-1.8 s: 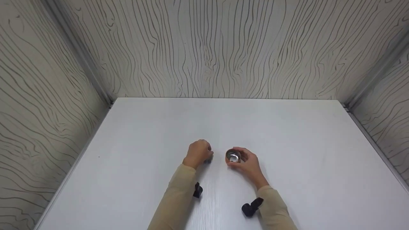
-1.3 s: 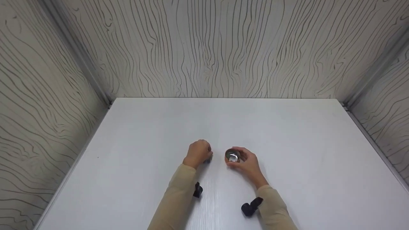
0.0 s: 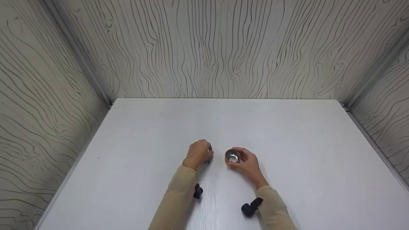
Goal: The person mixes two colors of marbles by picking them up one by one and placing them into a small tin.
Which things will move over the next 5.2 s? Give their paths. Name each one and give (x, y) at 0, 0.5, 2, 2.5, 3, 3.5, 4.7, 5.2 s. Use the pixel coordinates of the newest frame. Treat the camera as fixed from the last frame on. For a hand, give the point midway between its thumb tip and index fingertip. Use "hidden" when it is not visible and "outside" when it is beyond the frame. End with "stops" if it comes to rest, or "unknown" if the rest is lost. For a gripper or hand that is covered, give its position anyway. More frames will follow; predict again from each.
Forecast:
blue glass marble: hidden (213, 151) (217, 153) (219, 153) (222, 153) (224, 154) (229, 156) (231, 157)
left hand: (216, 157) (217, 156) (222, 157) (223, 158) (227, 158) (229, 159) (233, 162) (234, 163)

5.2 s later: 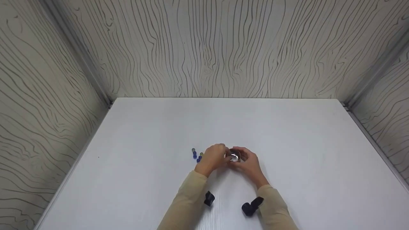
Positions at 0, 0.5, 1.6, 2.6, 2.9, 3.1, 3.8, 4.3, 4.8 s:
left hand: (234, 162) (233, 163) (229, 159) (223, 156) (221, 156) (221, 155) (216, 153) (213, 152) (209, 152)

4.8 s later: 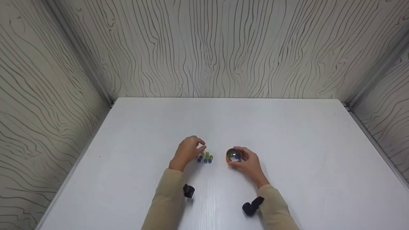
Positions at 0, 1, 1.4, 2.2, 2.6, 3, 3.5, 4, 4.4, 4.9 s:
left hand: (210, 152) (199, 152) (199, 153) (199, 154) (199, 154) (199, 153) (199, 153) (200, 154) stops

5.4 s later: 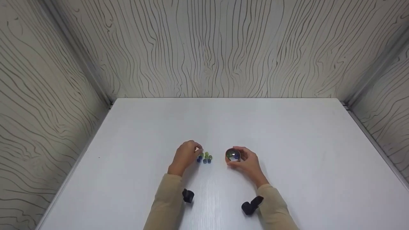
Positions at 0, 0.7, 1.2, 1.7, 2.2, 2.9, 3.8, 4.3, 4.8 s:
green glass marble: (202, 149) (207, 150) (211, 151) (216, 152) (221, 153) (226, 155) (230, 155) (231, 155) (233, 155)
left hand: (207, 156) (212, 156) (215, 157) (221, 158) (225, 159) (230, 160) (233, 160) (234, 162) (230, 160)

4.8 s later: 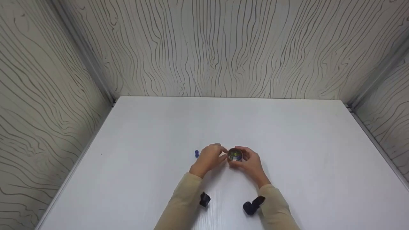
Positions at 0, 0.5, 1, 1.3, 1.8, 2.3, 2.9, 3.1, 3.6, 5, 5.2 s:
left hand: (232, 160) (228, 158) (224, 157) (221, 155) (214, 152) (205, 152) (202, 155) stops

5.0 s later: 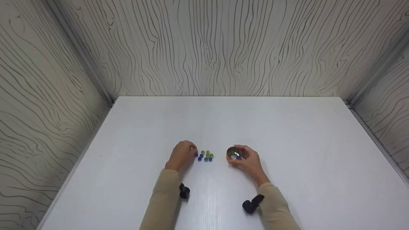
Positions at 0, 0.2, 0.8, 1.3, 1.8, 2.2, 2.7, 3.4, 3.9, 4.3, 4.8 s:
blue glass marble: (196, 151) (196, 151) (196, 149) (197, 146) (198, 146) (201, 146) (203, 147) (211, 148) (215, 148) (219, 149) (223, 151)
left hand: (201, 156) (201, 155) (201, 154) (202, 152) (204, 152) (206, 152) (208, 153) (215, 154) (220, 155) (223, 155) (228, 157)

